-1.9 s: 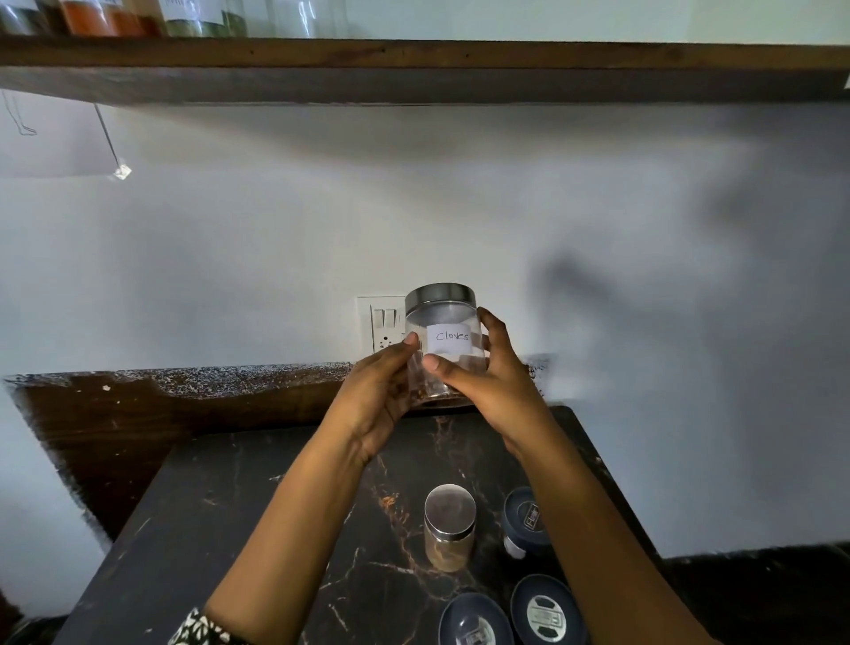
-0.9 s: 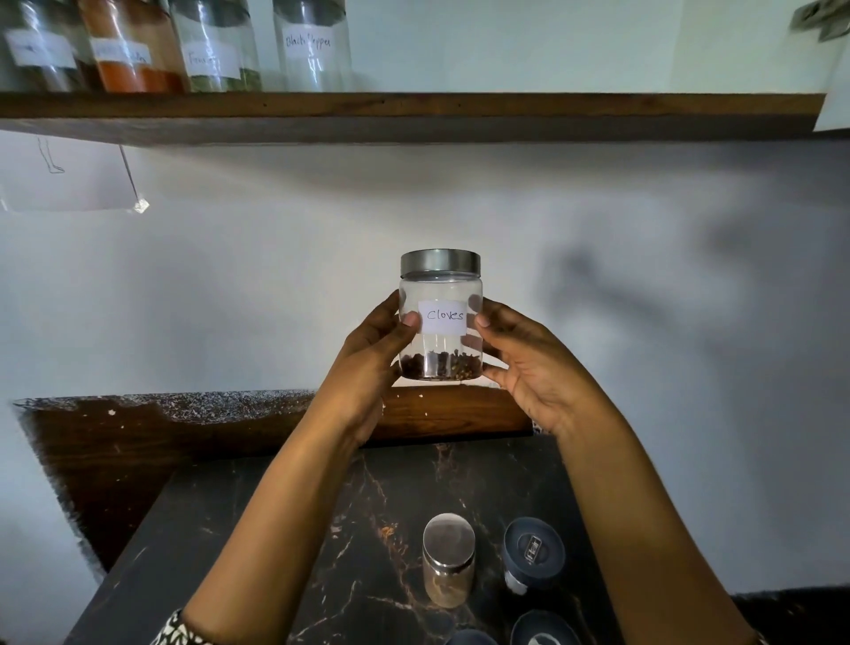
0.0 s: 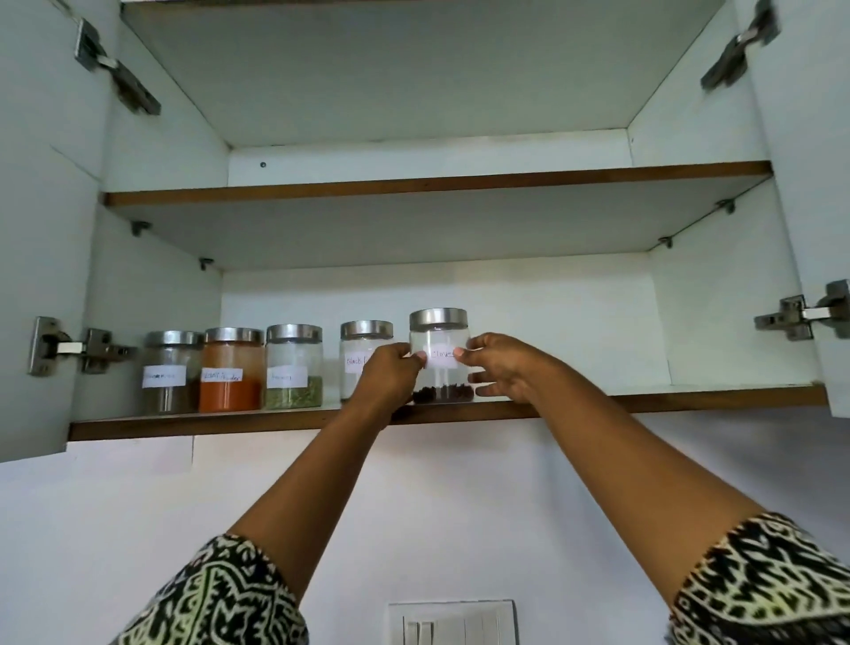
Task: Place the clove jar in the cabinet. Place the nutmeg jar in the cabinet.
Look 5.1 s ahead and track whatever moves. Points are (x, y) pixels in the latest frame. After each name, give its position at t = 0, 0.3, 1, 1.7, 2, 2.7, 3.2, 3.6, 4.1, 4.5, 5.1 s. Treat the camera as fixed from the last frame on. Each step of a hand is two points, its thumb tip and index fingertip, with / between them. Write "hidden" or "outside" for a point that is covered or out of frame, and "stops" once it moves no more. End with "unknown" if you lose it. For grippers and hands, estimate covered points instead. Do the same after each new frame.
steel-lidded cinnamon jar: outside outside outside outside outside outside outside outside (601, 583) (661, 512) (556, 319)
left hand: (422, 351)/(423, 352) (419, 361)/(414, 383) (431, 387)/(430, 365) outside outside outside outside/(418, 584) outside/(453, 603) (567, 559)/(548, 524) (570, 500)/(562, 492) (537, 335)/(521, 321)
right hand: (450, 353)/(457, 350) (451, 365)/(461, 356) (454, 378)/(467, 355) outside outside outside outside/(484, 580) outside/(496, 583) (565, 608)/(603, 488) (665, 547)/(629, 496) (552, 353)/(546, 329)

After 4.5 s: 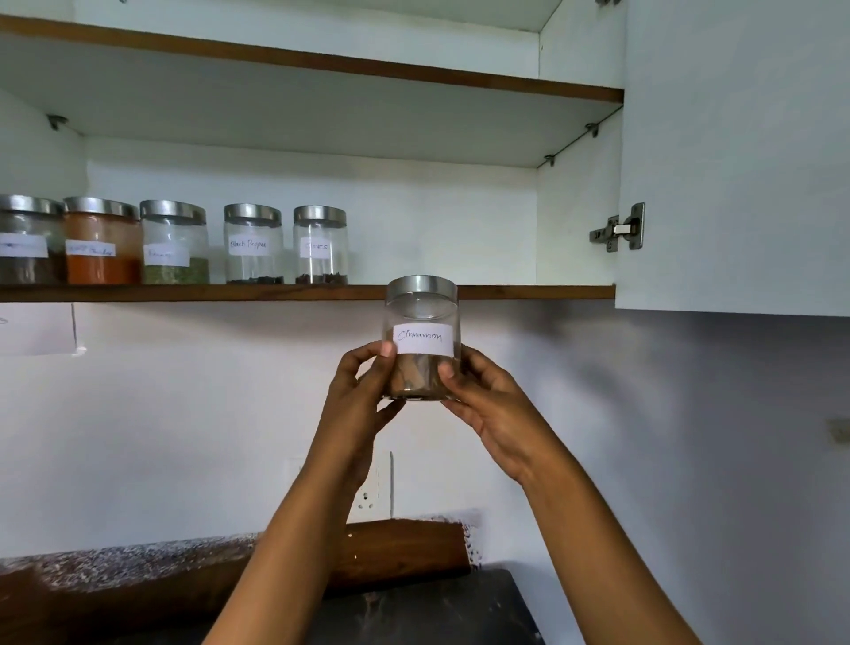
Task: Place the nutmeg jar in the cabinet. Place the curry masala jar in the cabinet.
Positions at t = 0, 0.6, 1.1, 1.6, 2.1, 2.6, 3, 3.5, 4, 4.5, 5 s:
steel-lidded cinnamon jar: (422, 338) (405, 213) (387, 246) (380, 246) stops
grey-lidded garam masala jar: outside outside outside outside outside outside outside outside (405, 611) (438, 455) (456, 398)
left hand: (389, 346)/(394, 347) (395, 225)/(388, 214) (380, 256)/(366, 270) (368, 267)/(354, 267) (395, 316)/(388, 290) outside/(397, 632) outside outside (402, 604)/(378, 530) (453, 443)/(408, 419) (458, 397)/(443, 383)
right hand: (437, 368)/(432, 344) (411, 243)/(413, 225) (393, 270)/(398, 257) (388, 269)/(398, 266) (393, 316)/(405, 286) outside outside outside (409, 640)/(403, 551) (420, 473)/(455, 394) (430, 425)/(467, 360)

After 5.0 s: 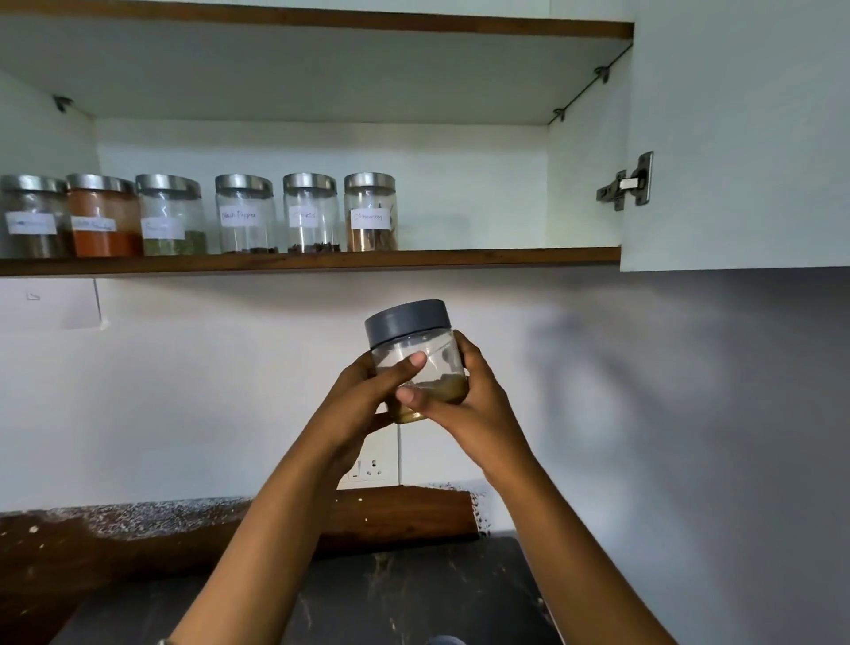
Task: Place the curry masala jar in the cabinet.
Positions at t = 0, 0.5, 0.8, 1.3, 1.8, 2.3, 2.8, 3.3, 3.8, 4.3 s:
grey-lidded garam masala jar: (417, 360) (435, 339) (430, 324) (404, 295) (368, 272) (390, 260) (441, 179) (436, 207) stops
left hand: (424, 360)/(420, 348) (403, 341)/(403, 339) (410, 352)/(396, 325) (397, 328)/(383, 284) (374, 318)/(360, 267) (401, 307)/(375, 236) (434, 206)/(424, 186) (431, 224)/(414, 224) (429, 227)/(411, 233) (423, 232)/(406, 237)
right hand: (398, 388)/(446, 325) (423, 369)/(467, 314) (419, 359)/(467, 308) (442, 326)/(451, 302) (397, 318)/(426, 268) (419, 307)/(459, 254) (447, 209)/(466, 173) (443, 228)/(452, 202) (444, 233)/(449, 224) (443, 235)/(457, 236)

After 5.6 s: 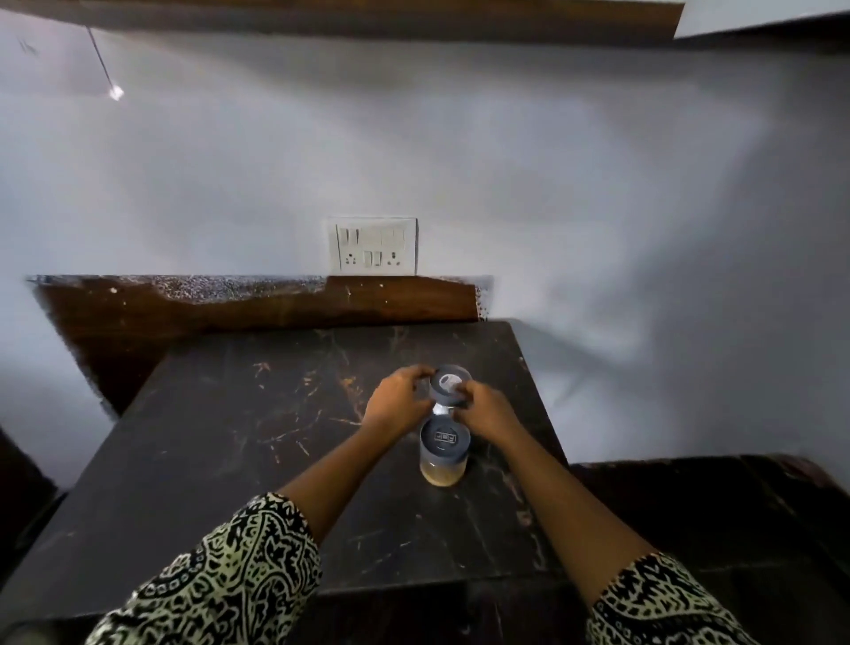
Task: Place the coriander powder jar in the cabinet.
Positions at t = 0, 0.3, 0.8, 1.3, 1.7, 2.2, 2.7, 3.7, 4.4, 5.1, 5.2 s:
grey-lidded coriander powder jar: (444, 450) (446, 445) (444, 427) (456, 277) (474, 236) (506, 185) (525, 145) outside outside outside outside
left hand: (433, 400)/(432, 370) (442, 474)/(430, 411) (450, 442)/(429, 392) (446, 258)/(436, 259) (483, 230)/(456, 208) (480, 183)/(485, 197) (520, 173)/(486, 155) outside outside outside outside
right hand: (448, 410)/(454, 388) (457, 447)/(471, 408) (458, 439)/(454, 405) (468, 291)/(468, 243) (462, 252)/(493, 192) (510, 230)/(499, 195) (511, 191)/(529, 151) outside outside outside outside

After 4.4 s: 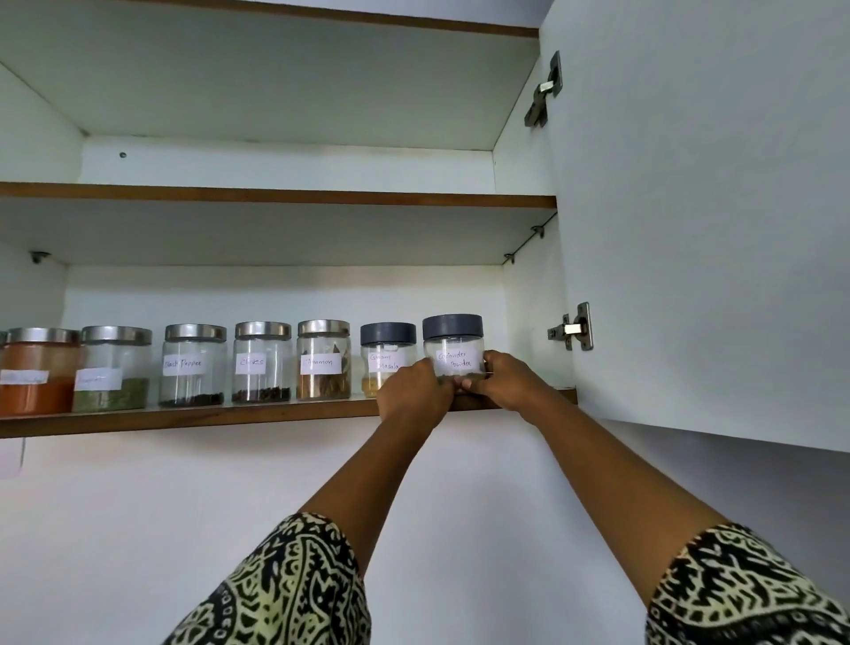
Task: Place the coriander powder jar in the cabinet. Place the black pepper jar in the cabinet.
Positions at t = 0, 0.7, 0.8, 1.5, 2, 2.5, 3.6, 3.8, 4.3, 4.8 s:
grey-lidded black pepper jar: outside outside outside outside outside outside outside outside outside (285, 615)
left hand: (449, 372)/(432, 376) (448, 373)/(427, 371) (447, 374)/(428, 373) (441, 404)/(437, 381) outside outside outside/(313, 631) outside outside/(298, 626) (252, 631)/(263, 630)
right hand: (456, 382)/(468, 366) (454, 384)/(463, 371) (455, 384)/(466, 370) (469, 388)/(481, 372) outside outside outside/(357, 627) outside/(346, 627) outside/(337, 603) outside/(318, 601)

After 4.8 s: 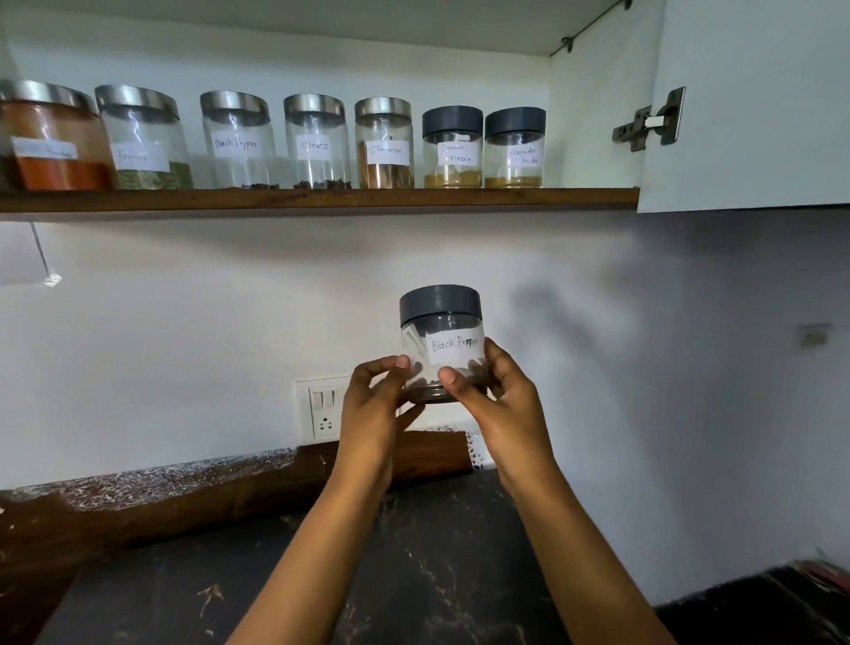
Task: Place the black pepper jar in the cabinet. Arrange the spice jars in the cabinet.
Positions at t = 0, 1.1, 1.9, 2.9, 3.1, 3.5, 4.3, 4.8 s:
grey-lidded black pepper jar: (444, 343) (595, 185) (593, 145) (577, 152) (575, 153) (575, 153) hidden hidden
steel-lidded brown spice jar: (8, 144) (8, 144) (8, 144) (8, 144) (8, 144) (8, 144) (8, 144) outside
steel-lidded red chilli powder jar: (56, 137) (56, 137) (56, 137) (56, 137) (56, 137) (56, 137) (56, 137) (67, 153)
left hand: (403, 361)/(407, 362) (586, 219)/(563, 174) (589, 159)/(566, 161) (573, 168)/(560, 171) (591, 188)/(584, 190) (349, 222)/(339, 198) outside outside
right hand: (441, 371)/(462, 336) (587, 225)/(624, 177) (595, 167)/(619, 130) (596, 174)/(609, 150) (607, 173)/(619, 141) (441, 225)/(427, 204) outside (52, 122)/(44, 94)

